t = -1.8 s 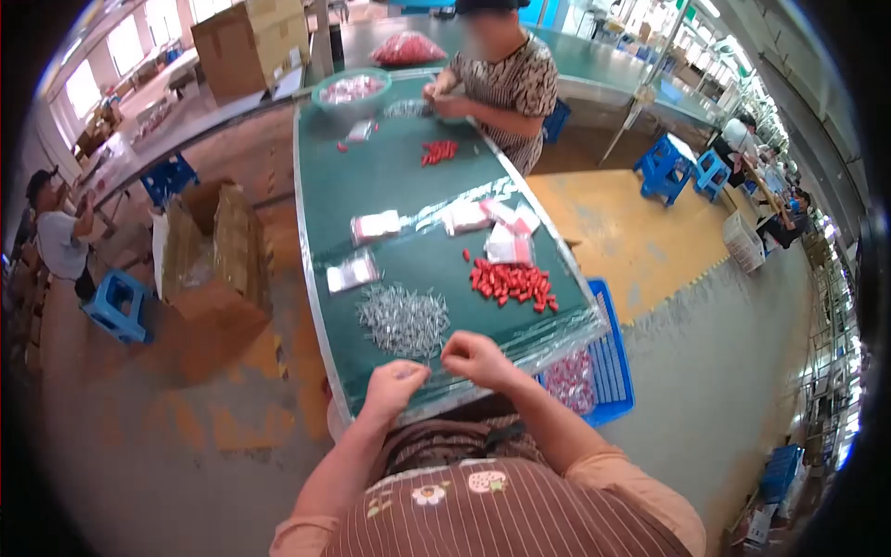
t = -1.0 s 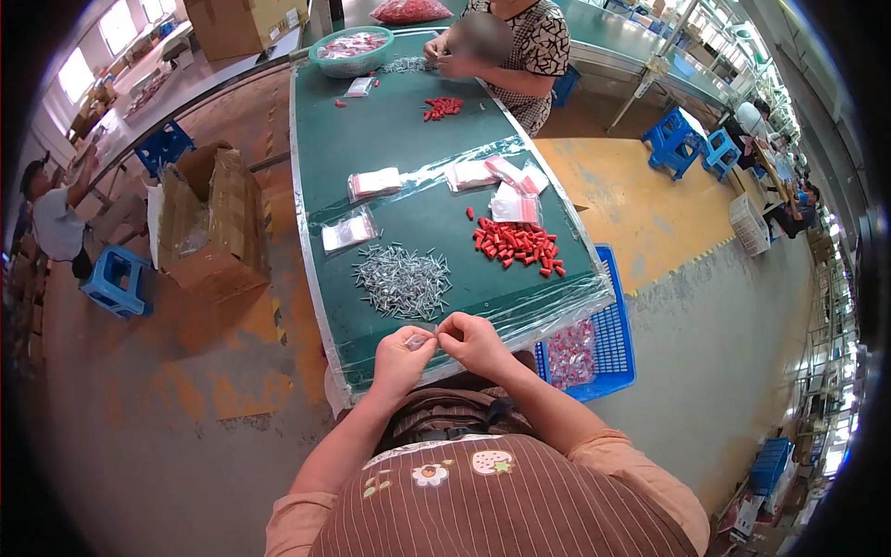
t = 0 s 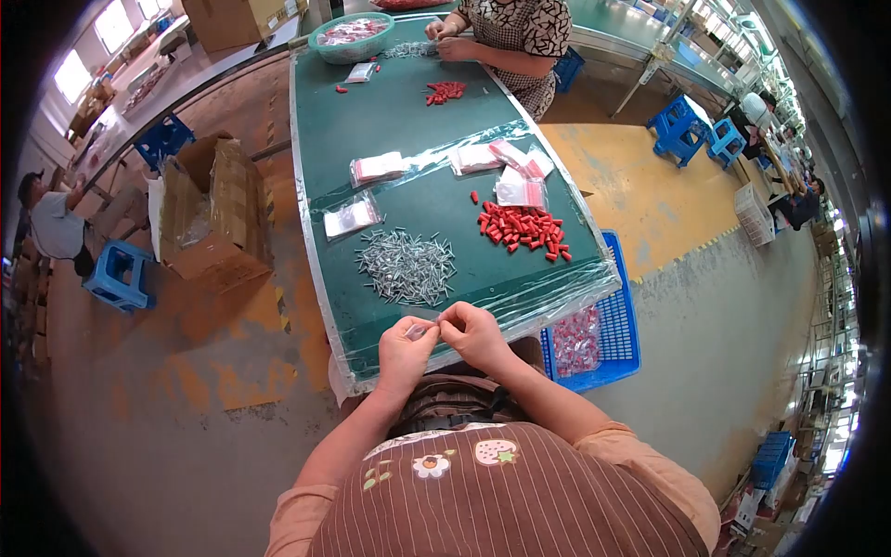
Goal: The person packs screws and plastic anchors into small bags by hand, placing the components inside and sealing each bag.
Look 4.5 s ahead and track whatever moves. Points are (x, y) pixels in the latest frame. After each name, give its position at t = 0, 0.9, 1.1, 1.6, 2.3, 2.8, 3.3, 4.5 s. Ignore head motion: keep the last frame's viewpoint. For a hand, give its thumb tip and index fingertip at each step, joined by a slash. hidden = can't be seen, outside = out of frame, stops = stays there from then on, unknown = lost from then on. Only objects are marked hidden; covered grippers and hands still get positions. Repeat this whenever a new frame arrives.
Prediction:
small clear zip bag: (425, 327) (422, 322) (425, 324) (444, 343) (459, 358) (457, 345) (422, 350) (381, 345)
left hand: (436, 328)/(434, 328) (436, 330)/(434, 333) (438, 332)/(437, 333) (448, 354)/(445, 351) (465, 357)/(460, 354) (456, 347)/(454, 350) (422, 348)/(422, 348) (388, 350)/(379, 357)
right hand: (440, 322)/(442, 322) (437, 324)/(439, 326) (445, 326)/(444, 330) (454, 343)/(459, 342) (468, 350)/(474, 349) (467, 349)/(474, 349) (449, 299)/(457, 293) (439, 303)/(441, 299)

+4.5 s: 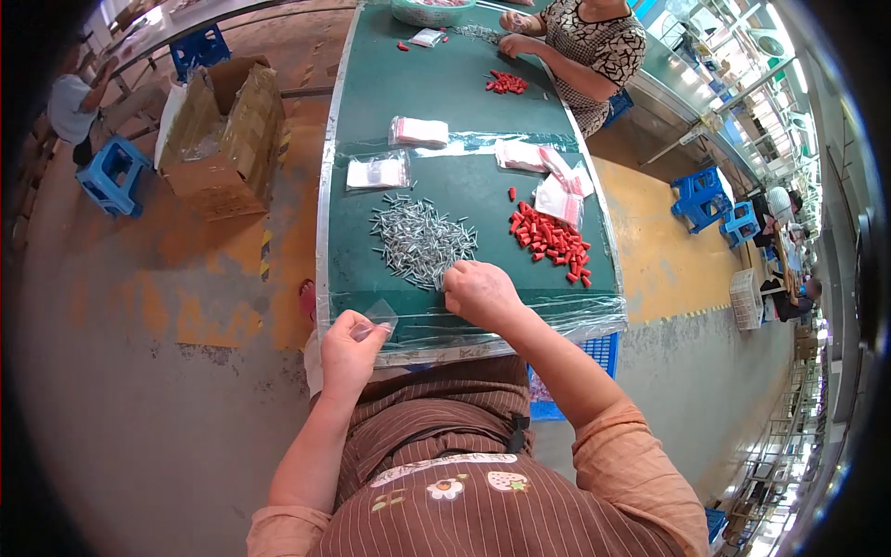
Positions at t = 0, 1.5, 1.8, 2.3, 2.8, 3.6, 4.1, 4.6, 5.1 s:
small clear zip bag: (377, 320) (444, 317) (437, 314) (446, 325) (426, 322) (455, 304) (457, 303) (459, 308) (476, 317)
red plastic anchor: (511, 194) (511, 194) (511, 194) (512, 194) hidden hidden (459, 303) (468, 316) (476, 328)
left hand: (383, 327)/(371, 334) (431, 317)/(429, 327) (424, 312)/(419, 324) (436, 322)/(429, 324) (417, 319)/(412, 326) (455, 300)/(443, 308) (449, 301)/(445, 307) (457, 302)/(455, 308) (469, 314)/(466, 311)
right hand: (451, 291)/(454, 288) (465, 318)/(461, 318) (478, 310)/(473, 311) (525, 194)/(525, 190) (520, 216)/(515, 215) (479, 302)/(481, 297) (480, 302)/(480, 292) (478, 314)/(476, 310) (491, 316)/(495, 310)

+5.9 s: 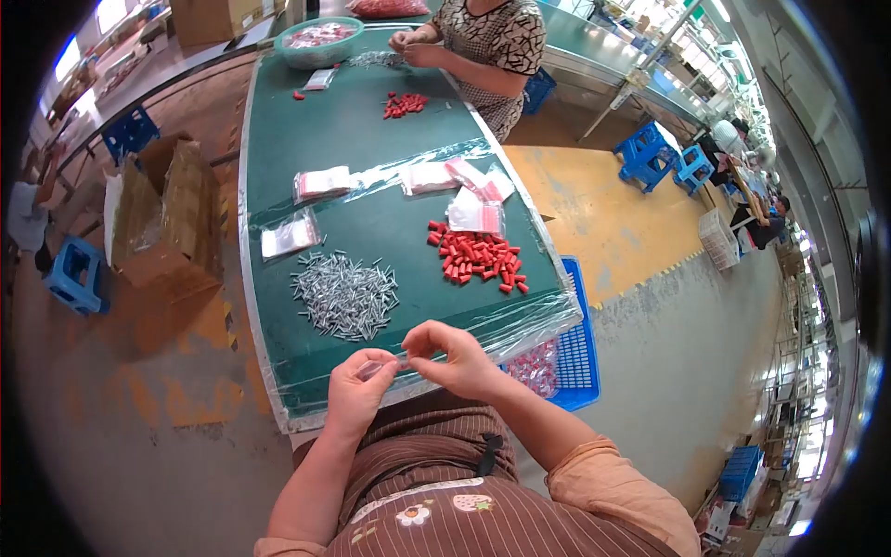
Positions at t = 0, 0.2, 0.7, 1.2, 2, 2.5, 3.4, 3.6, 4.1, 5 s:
small clear zip bag: (400, 365) (406, 365) (560, 382) hidden hidden hidden hidden hidden hidden hidden
small clear zip bag: hidden hidden hidden (427, 383) (424, 386) (419, 363) (407, 375) (394, 372) (365, 368) (377, 358)
left hand: (395, 364)/(394, 362) (408, 365)/(406, 364) (396, 343)/(435, 346) (424, 361)/(441, 352) (393, 371)/(405, 365) (402, 373)/(400, 376) (398, 373)/(394, 374) (382, 370)/(381, 371) (357, 367)/(355, 370) (369, 355)/(367, 358)
right hand: (411, 361)/(408, 345) (415, 366)/(415, 352) (559, 361)/(560, 351) (428, 371)/(426, 369) (428, 370)/(423, 365) (435, 350)/(442, 337) (416, 373)/(421, 371) (398, 386)/(401, 381) (395, 305)/(397, 299) (406, 310)/(411, 304)

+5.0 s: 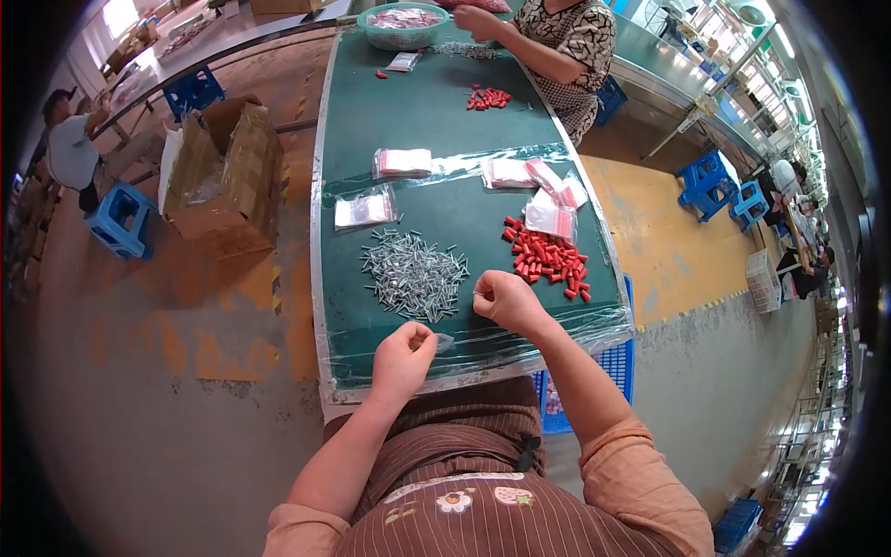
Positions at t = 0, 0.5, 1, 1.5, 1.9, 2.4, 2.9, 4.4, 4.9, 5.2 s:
small clear zip bag: (440, 343) (456, 334) (461, 332) (454, 335) (441, 329) (429, 332) (455, 348) (453, 346) (445, 342) (444, 334)
left hand: (433, 338)/(430, 341) (455, 330)/(444, 331) (448, 330)/(448, 332) (437, 332)/(437, 336) (433, 328)/(432, 331) (421, 333)/(420, 336) (455, 350)/(447, 348) (443, 339)/(441, 343) (427, 334)/(425, 339) (431, 329)/(430, 335)
right hand: (476, 300)/(481, 294) (468, 332)/(471, 328) (494, 306)/(488, 297) (467, 302)/(466, 295) (474, 296)/(477, 296) (476, 360)/(480, 352) (467, 358)/(469, 346) (527, 284)/(522, 277) (526, 274)/(522, 269) (514, 282)/(511, 276)

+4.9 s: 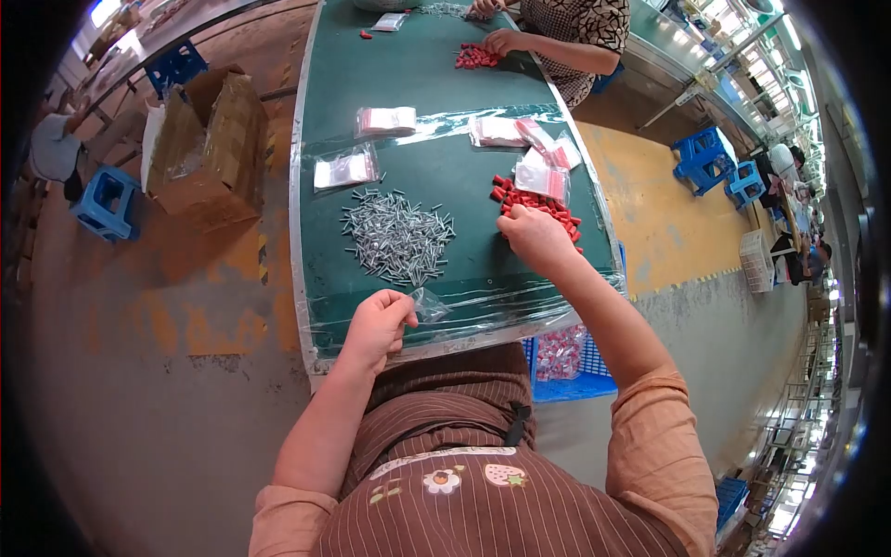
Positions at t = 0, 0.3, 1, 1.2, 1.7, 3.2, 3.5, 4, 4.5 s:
small clear zip bag: (429, 306) (428, 298) (440, 292) (440, 294) (441, 296) (451, 311) stops
red plastic anchor: hidden (494, 242) (473, 264) (465, 271) (444, 293) (448, 318) (447, 321) (450, 316) hidden
left hand: (410, 299)/(408, 303) (414, 293)/(413, 299) (432, 290)/(425, 291) (437, 291)/(433, 294) (434, 293)/(432, 296) (435, 306)/(438, 309) (433, 310)/(432, 318) (436, 311)/(438, 313) (441, 313)/(443, 315)
right hand: (515, 235)/(511, 230) (503, 243)/(499, 237) (452, 294)/(447, 281) (444, 294)/(443, 281) (452, 298)/(448, 285) (460, 310)/(456, 294) (464, 310)/(459, 305) (465, 304)/(464, 306) (459, 312)/(461, 311)

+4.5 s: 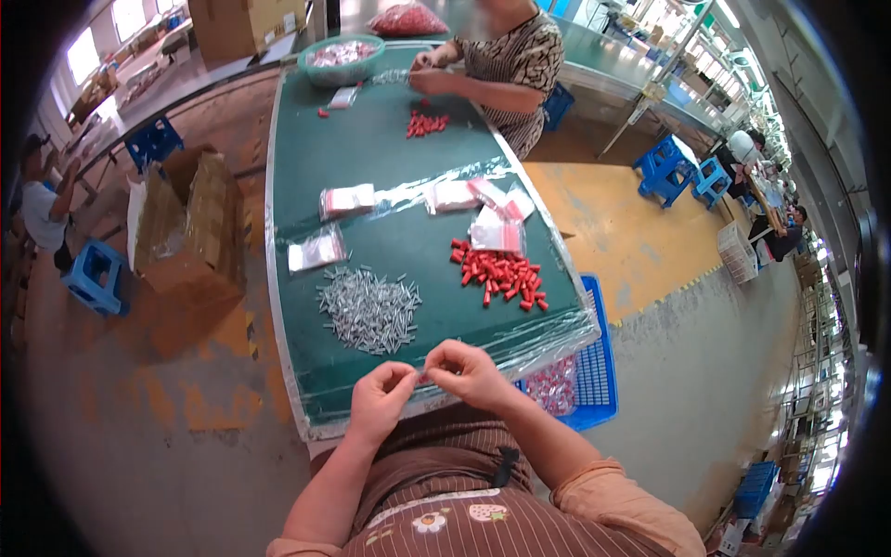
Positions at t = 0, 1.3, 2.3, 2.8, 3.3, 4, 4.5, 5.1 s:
small clear zip bag: hidden (445, 406) hidden hidden (439, 406) (419, 412) (420, 409) (392, 404)
left hand: (413, 375)/(415, 376) (442, 403)/(444, 397) (463, 404)/(458, 405) (453, 415)/(450, 416) (437, 411)/(434, 413) (416, 416)/(413, 416) (410, 414)/(405, 416) (385, 399)/(385, 401)
right hand: (429, 372)/(431, 370) (459, 408)/(463, 401) (481, 403)/(482, 399) (474, 413)/(472, 408) (447, 409)/(451, 407) (424, 410)/(427, 405) (429, 404)/(435, 400) (403, 401)/(406, 392)

